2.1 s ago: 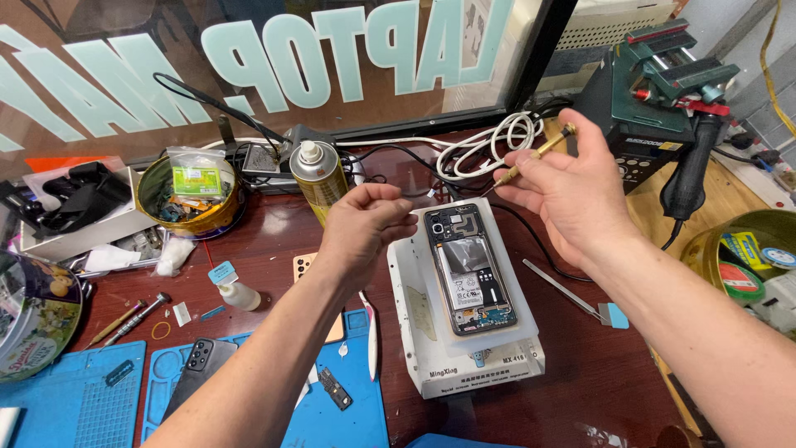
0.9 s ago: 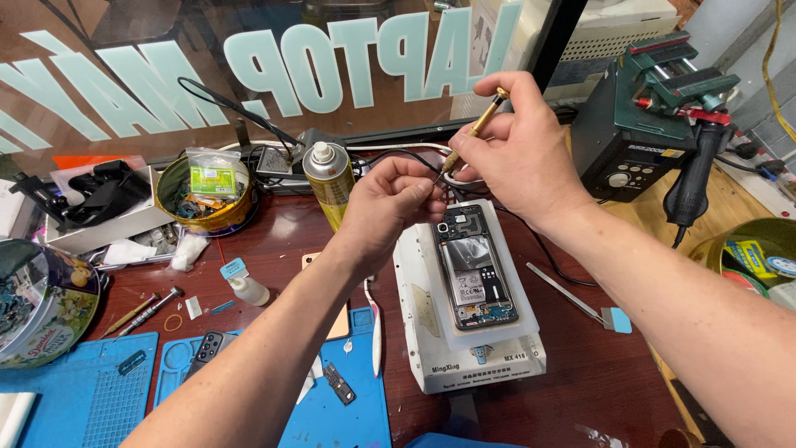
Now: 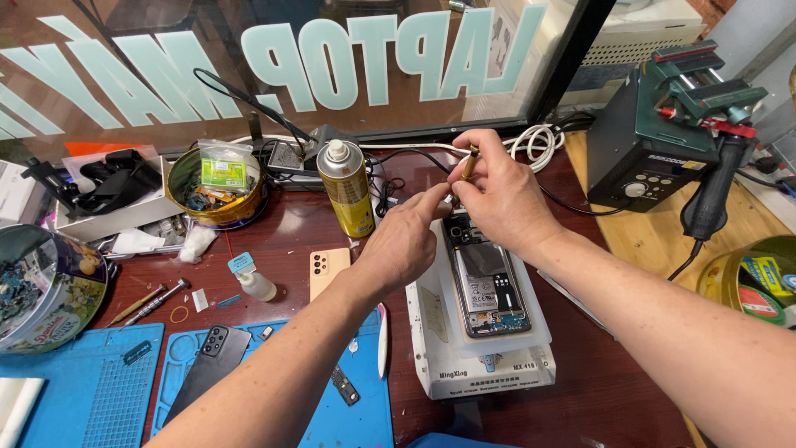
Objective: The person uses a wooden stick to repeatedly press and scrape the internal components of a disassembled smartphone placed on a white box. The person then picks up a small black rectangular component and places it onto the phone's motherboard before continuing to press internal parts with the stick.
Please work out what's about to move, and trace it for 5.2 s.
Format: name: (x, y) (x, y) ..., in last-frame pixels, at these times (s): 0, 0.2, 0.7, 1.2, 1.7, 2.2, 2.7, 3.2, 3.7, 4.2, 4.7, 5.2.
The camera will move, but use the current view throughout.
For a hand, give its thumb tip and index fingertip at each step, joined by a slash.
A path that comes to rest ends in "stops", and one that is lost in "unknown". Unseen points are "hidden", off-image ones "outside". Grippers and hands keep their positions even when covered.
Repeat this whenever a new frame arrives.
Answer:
gold precision screwdriver: (466, 169) (467, 170) (465, 187) (456, 182) (459, 184) (457, 182) (455, 180) (455, 186) (485, 171) (491, 172) (514, 150) (499, 176)
left hand: (420, 232)/(447, 183) (420, 234)/(446, 184) (450, 238)/(422, 219) (434, 249)/(421, 261) (421, 254)/(428, 248) (419, 246)/(413, 247) (410, 215)/(405, 210) (416, 213)/(409, 197) (425, 197)/(424, 186) (430, 198)/(429, 189) (468, 187)/(473, 169) (447, 220)/(477, 198)
right hand: (459, 182)/(462, 147) (458, 181)/(459, 146) (462, 193)/(447, 173) (450, 192)/(439, 171) (452, 185)/(453, 162) (451, 182)/(435, 166) (459, 185)/(447, 168) (459, 194)/(448, 168) (470, 166)/(476, 139) (480, 167)/(488, 139) (508, 162)/(500, 134) (492, 190)/(483, 164)

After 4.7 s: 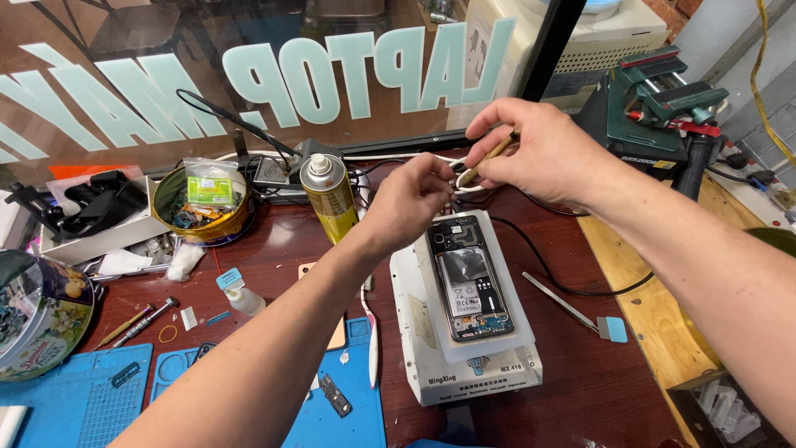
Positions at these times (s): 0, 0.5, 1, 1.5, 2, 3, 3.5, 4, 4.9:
gold precision screwdriver: (488, 157) (476, 182) (471, 194) hidden hidden (515, 196) (525, 245) (522, 237) (519, 242)
left hand: (447, 194)/(451, 177) (429, 227)/(457, 204) (394, 210)/(395, 183) (407, 250)/(410, 243) (407, 255)/(410, 251) (400, 218)/(399, 220) (447, 222)/(445, 217) (446, 219)/(440, 218) (434, 218)/(446, 210)
right hand: (482, 169)/(473, 142) (470, 196)/(460, 172) (467, 198)/(465, 185) (460, 196)/(444, 184) (450, 199)/(466, 182) (512, 172)/(498, 149) (470, 219)/(472, 214) (461, 215)/(470, 212) (463, 219)/(471, 216)

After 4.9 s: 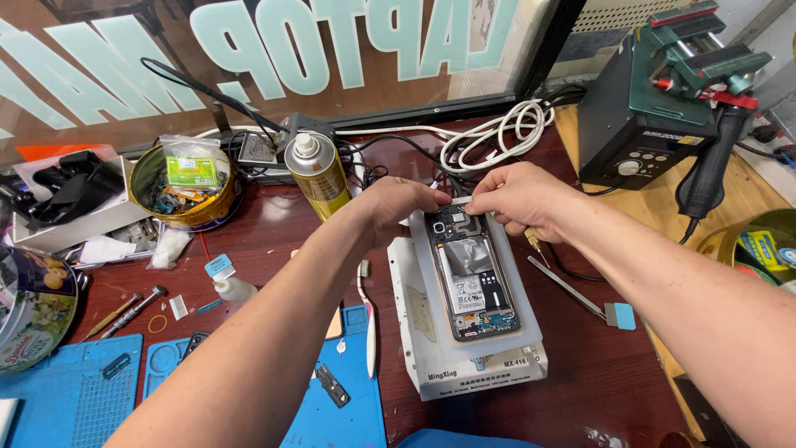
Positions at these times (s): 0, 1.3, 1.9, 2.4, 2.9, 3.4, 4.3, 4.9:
left hand: (436, 208)/(450, 198) (422, 206)/(435, 195) (417, 204)/(420, 190) (406, 231)/(408, 223) (424, 258)/(420, 250) (417, 265)/(435, 224) (393, 249)/(388, 223) (398, 251)/(402, 238)
right hand: (469, 210)/(477, 205) (454, 210)/(479, 208) (455, 213)/(477, 210) (464, 220)/(478, 211) (463, 222)/(479, 209) (480, 215)/(474, 206) (473, 216)/(472, 204) (555, 179)/(537, 199)

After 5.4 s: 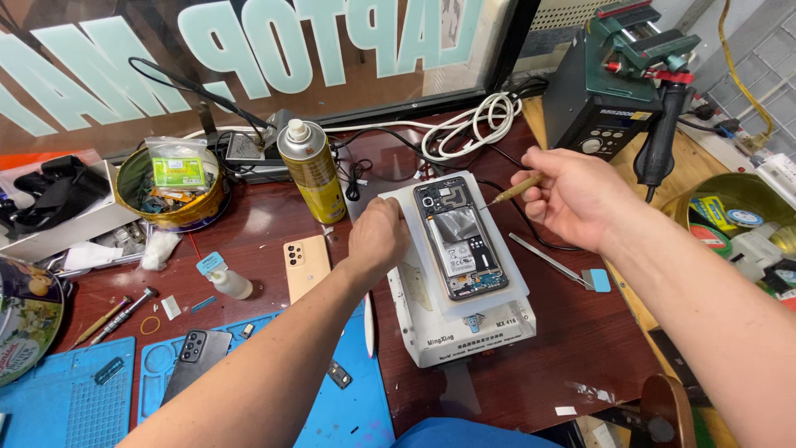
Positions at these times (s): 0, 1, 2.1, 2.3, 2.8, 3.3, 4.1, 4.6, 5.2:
gold precision screwdriver: (519, 189) (499, 133) (455, 129) (451, 132) (448, 144) hidden hidden hidden (463, 133)
left hand: (399, 220)/(395, 218) (415, 178)/(416, 165) (411, 191)/(436, 149) (410, 194)/(435, 148) (406, 200)/(431, 157) (381, 219)/(381, 209) (400, 213)/(399, 212) (410, 227)/(407, 226) (390, 184)/(385, 171)
right hand: (530, 150)/(528, 162) (497, 126)/(495, 95) (450, 138)/(440, 117) (447, 144)/(437, 123) (432, 158)/(439, 137) (425, 159)/(439, 146) (440, 157)/(444, 145) (432, 157)/(410, 138) (459, 125)/(449, 99)

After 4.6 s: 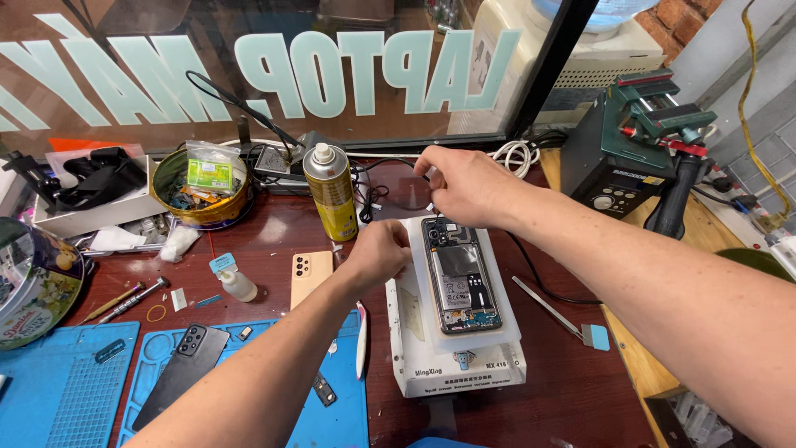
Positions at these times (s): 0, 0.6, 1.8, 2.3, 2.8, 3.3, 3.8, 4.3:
gold precision screwdriver: hidden (464, 173) (450, 201) (442, 209) (443, 214) (445, 208) hidden hidden
left hand: (410, 254)/(408, 253) (395, 210)/(393, 198) (404, 251)/(422, 221) (402, 261)/(423, 224) (405, 267)/(423, 231) (404, 262)/(405, 251) (403, 260)/(402, 258) (393, 260)/(388, 264)
right hand: (437, 191)/(419, 171) (460, 166)/(456, 142) (449, 213)/(431, 186) (447, 215)/(422, 196) (438, 221)/(426, 203) (438, 220)/(438, 197) (430, 219)/(427, 205) (441, 219)/(437, 201)

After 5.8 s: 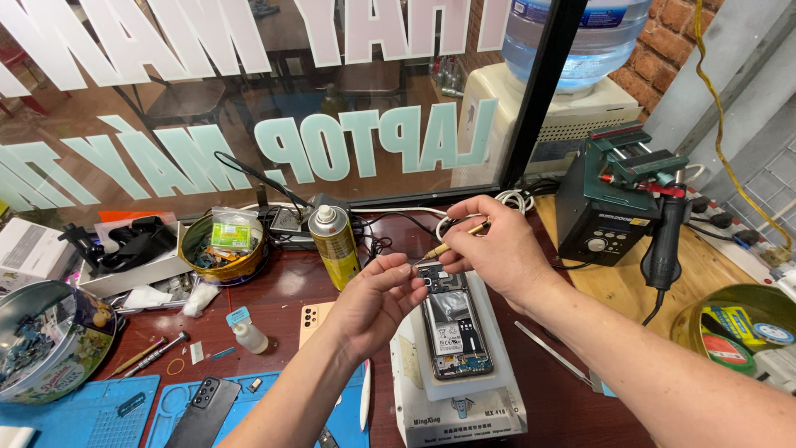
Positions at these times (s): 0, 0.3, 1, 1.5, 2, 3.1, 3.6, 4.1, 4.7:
gold precision screwdriver: (455, 241) (457, 246) (475, 247) (475, 255) (465, 262) hidden hidden hidden (481, 259)
left hand: (405, 266)/(402, 258) (408, 272)/(407, 263) (436, 286)/(462, 237) (438, 296)/(463, 256) (433, 284)/(455, 238) (409, 301)/(404, 299) (409, 303)/(405, 300) (404, 310)/(401, 305) (396, 311)/(398, 303)
right hand: (447, 235)/(445, 219) (450, 241)/(446, 222) (473, 246)/(460, 230) (476, 256)/(462, 240) (457, 261)/(465, 243) (460, 260)/(465, 243) (464, 259)/(458, 243) (462, 265)/(456, 248) (476, 254)/(470, 241)

